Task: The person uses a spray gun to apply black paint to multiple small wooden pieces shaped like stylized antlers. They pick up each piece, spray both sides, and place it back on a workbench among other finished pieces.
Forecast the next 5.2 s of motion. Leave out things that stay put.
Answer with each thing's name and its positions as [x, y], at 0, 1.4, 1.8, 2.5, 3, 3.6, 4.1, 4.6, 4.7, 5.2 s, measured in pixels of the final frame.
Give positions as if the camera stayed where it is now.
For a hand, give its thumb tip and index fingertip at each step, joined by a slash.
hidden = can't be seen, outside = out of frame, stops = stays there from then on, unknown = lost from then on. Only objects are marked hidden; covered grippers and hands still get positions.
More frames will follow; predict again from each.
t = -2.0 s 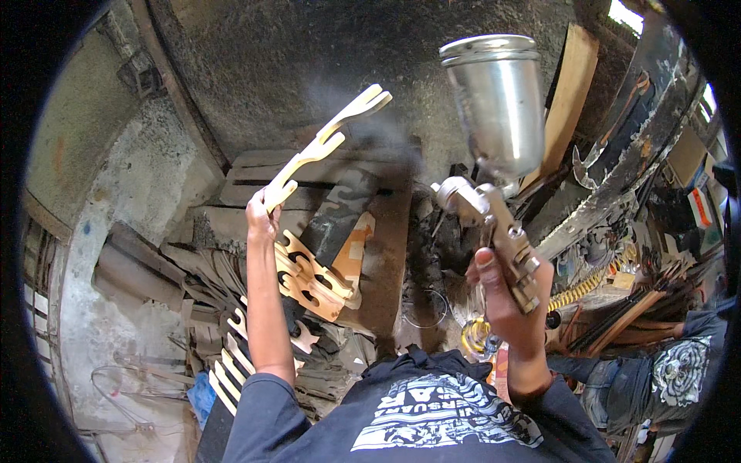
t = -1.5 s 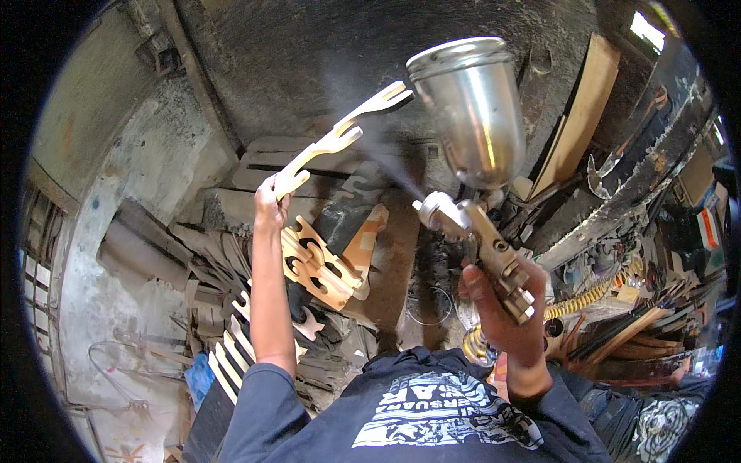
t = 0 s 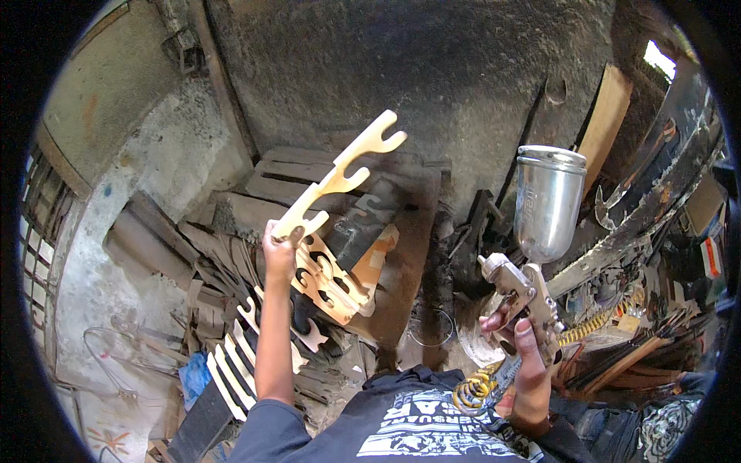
metal spray gun with paint cup: [535, 264] [539, 235] [525, 252] [473, 266] [537, 257] [504, 278] [498, 233] [467, 239] [473, 240] [477, 267]
antler-shaped wooden piece: [339, 177] [299, 195] [291, 262] [301, 226] [295, 214] [288, 244] [314, 192] [392, 217] [401, 220] [392, 240]
left hand: [296, 227]/[290, 222] [323, 270]/[317, 252] [293, 233]/[287, 234] [264, 214]/[260, 216] [246, 236]/[258, 234] [255, 236]/[266, 239] [299, 257]/[315, 254] [400, 299]/[388, 284] [396, 273]/[384, 253] [364, 186]/[366, 156]
right hand: [517, 320]/[510, 291] [517, 268]/[504, 260] [508, 300]/[495, 288] [468, 359]/[476, 327] [545, 325]/[518, 295] [492, 383]/[496, 355] [469, 302]/[471, 265] [423, 306]/[432, 277] [428, 302]/[438, 274] [455, 321]/[451, 306]

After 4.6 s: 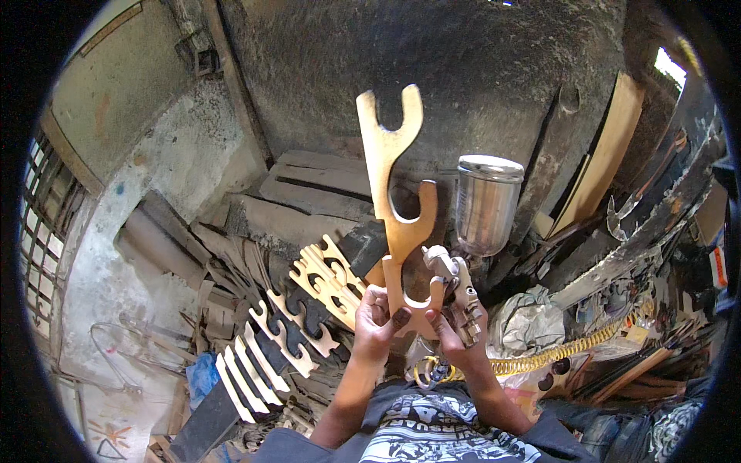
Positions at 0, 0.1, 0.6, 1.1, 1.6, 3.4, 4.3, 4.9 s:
metal spray gun with paint cup: [475, 249] [481, 250] [485, 277] [513, 274] [451, 251] [461, 224] [425, 226] [410, 227]
antler-shaped wooden piece: [402, 226] [411, 229] [402, 248] [313, 168] [306, 176] [303, 186] [324, 189] [328, 191]
left hand: [408, 306]/[396, 291] [404, 280]/[393, 261] [375, 196]/[377, 167] [291, 217]/[285, 217] [284, 227]/[267, 240] [260, 231]/[242, 238] [325, 211]/[310, 214] [326, 212]/[308, 214]
right hand: [430, 313]/[440, 285] [436, 309]/[446, 282] [461, 329]/[458, 314] [472, 353]/[469, 323] [436, 341]/[437, 324] [434, 312]/[454, 280] [405, 299]/[412, 289] [397, 286]/[404, 276]

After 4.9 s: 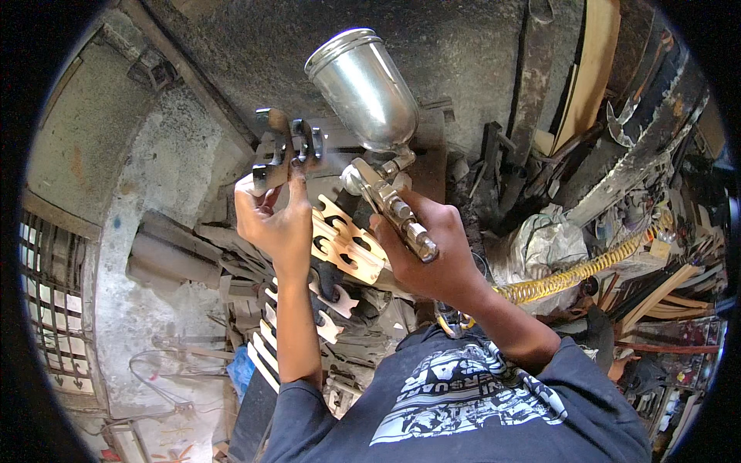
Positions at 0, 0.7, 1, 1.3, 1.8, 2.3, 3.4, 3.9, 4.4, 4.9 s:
metal spray gun with paint cup: [380, 156] [492, 155] [424, 146] [418, 129] [499, 135] [452, 166] [451, 191] [410, 219] [393, 249] [345, 339]
antler-shaped wooden piece: [287, 145] [221, 180] [214, 189] [208, 204] [278, 165] [346, 108] [234, 344] outside [300, 453] [267, 393]
left hand: [291, 167]/[273, 173] [191, 235]/[178, 238] [169, 259]/[164, 259] [160, 280]/[160, 280] [265, 223]/[268, 221] [339, 166]/[346, 165] [241, 343]/[233, 346] outside [264, 444]/[268, 443] [244, 371]/[249, 375]
right hand: [381, 224]/[387, 212] [474, 225]/[461, 216] [432, 244]/[427, 240] [428, 222]/[427, 230] [483, 240]/[462, 208] [444, 261]/[454, 244] [466, 238]/[458, 224] [439, 235]/[424, 230] [413, 278]/[403, 271] [357, 372]/[365, 358]

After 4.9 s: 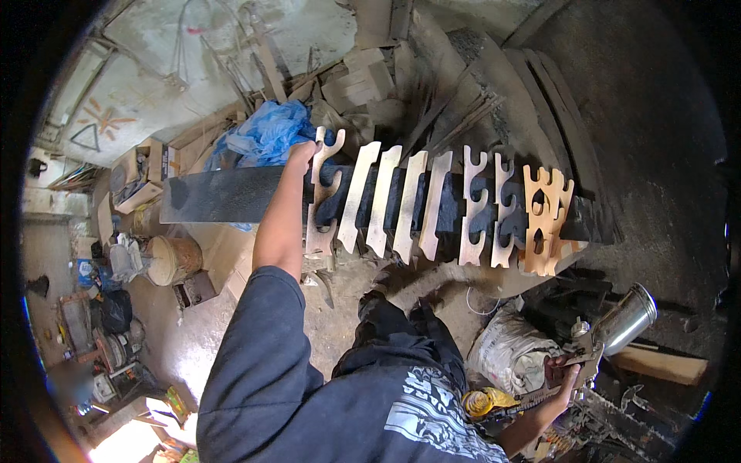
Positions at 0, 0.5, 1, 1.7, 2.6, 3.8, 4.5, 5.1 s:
metal spray gun with paint cup: [600, 345] [593, 332] [604, 340] [624, 372] [640, 354] [682, 368] [676, 346] [661, 379]
antler-shaped wooden piece: [322, 194] [320, 197] [359, 194] stops
antler-shaped wooden piece: hidden hidden hidden [528, 206] [615, 174] [647, 205] [659, 208] [645, 196]
left hand: [320, 144]/[317, 152] [316, 148]/[306, 158] [423, 259]/[431, 256] [522, 241]/[509, 250] [578, 180]/[576, 174] [622, 174]/[625, 179] [627, 183]/[628, 189] [619, 173]/[619, 170]
right hand: [582, 366]/[573, 355] [570, 359]/[563, 347] [581, 361]/[575, 350] [609, 387]/[605, 378] [620, 373]/[620, 358] [671, 374]/[661, 369] [656, 360]/[655, 357] [643, 390]/[648, 374]

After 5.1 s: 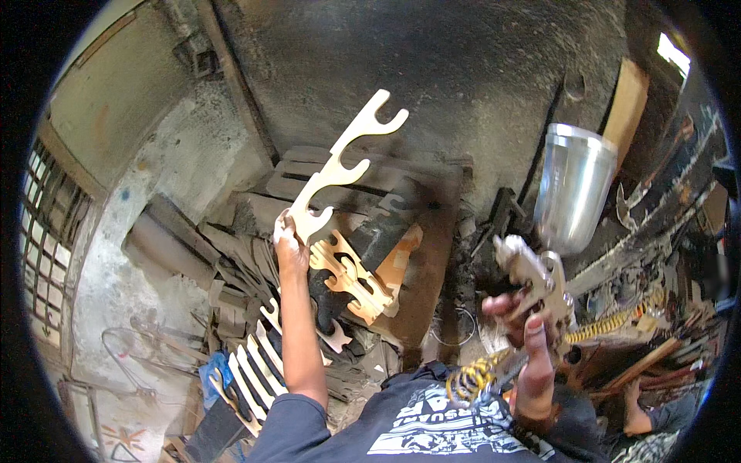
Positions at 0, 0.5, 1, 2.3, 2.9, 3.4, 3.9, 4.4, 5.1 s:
metal spray gun with paint cup: [553, 252] [498, 199] [506, 175] [502, 249] [490, 223] [514, 225] [448, 244] [469, 205] [458, 233]
antler-shaped wooden piece: [339, 170] [343, 189] [339, 197] [294, 220] [303, 220] [282, 234] [283, 240] [300, 202] [377, 229]
left hand: [288, 213]/[293, 206] [296, 253]/[299, 245] [289, 271]/[289, 266] [267, 232]/[264, 228] [272, 230]/[268, 224] [244, 247]/[256, 246] [251, 242]/[260, 246] [301, 267]/[310, 260] [335, 180]/[335, 172]
right hand: [529, 313]/[516, 287] [483, 262]/[480, 262] [493, 229]/[487, 237] [482, 340]/[484, 312] [478, 304]/[477, 280] [516, 299]/[501, 264] [466, 334]/[467, 314] [454, 260]/[445, 241] [434, 295]/[435, 271]

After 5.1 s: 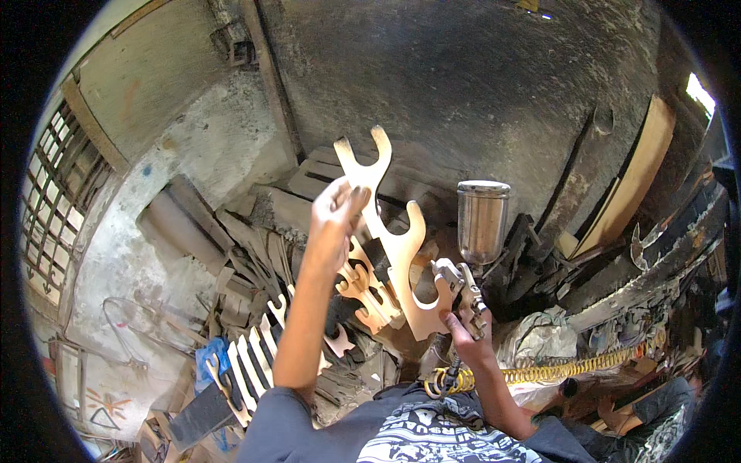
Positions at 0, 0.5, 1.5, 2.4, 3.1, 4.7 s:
metal spray gun with paint cup: [475, 257] [483, 275] [462, 250] [436, 238] [462, 243] [505, 251]
antler-shaped wooden piece: [397, 243] [367, 180] [333, 177] [360, 180] [327, 201] [312, 213]
left hand: [362, 191]/[362, 182] [354, 190]/[344, 179] [317, 227]/[298, 229] [353, 192]/[330, 199] [282, 235]/[261, 241] [241, 233]/[225, 233]
right hand: [443, 315]/[447, 291] [476, 311]/[463, 308] [449, 330]/[445, 312] [427, 310]/[437, 296] [436, 318]/[442, 312] [491, 304]/[490, 297]

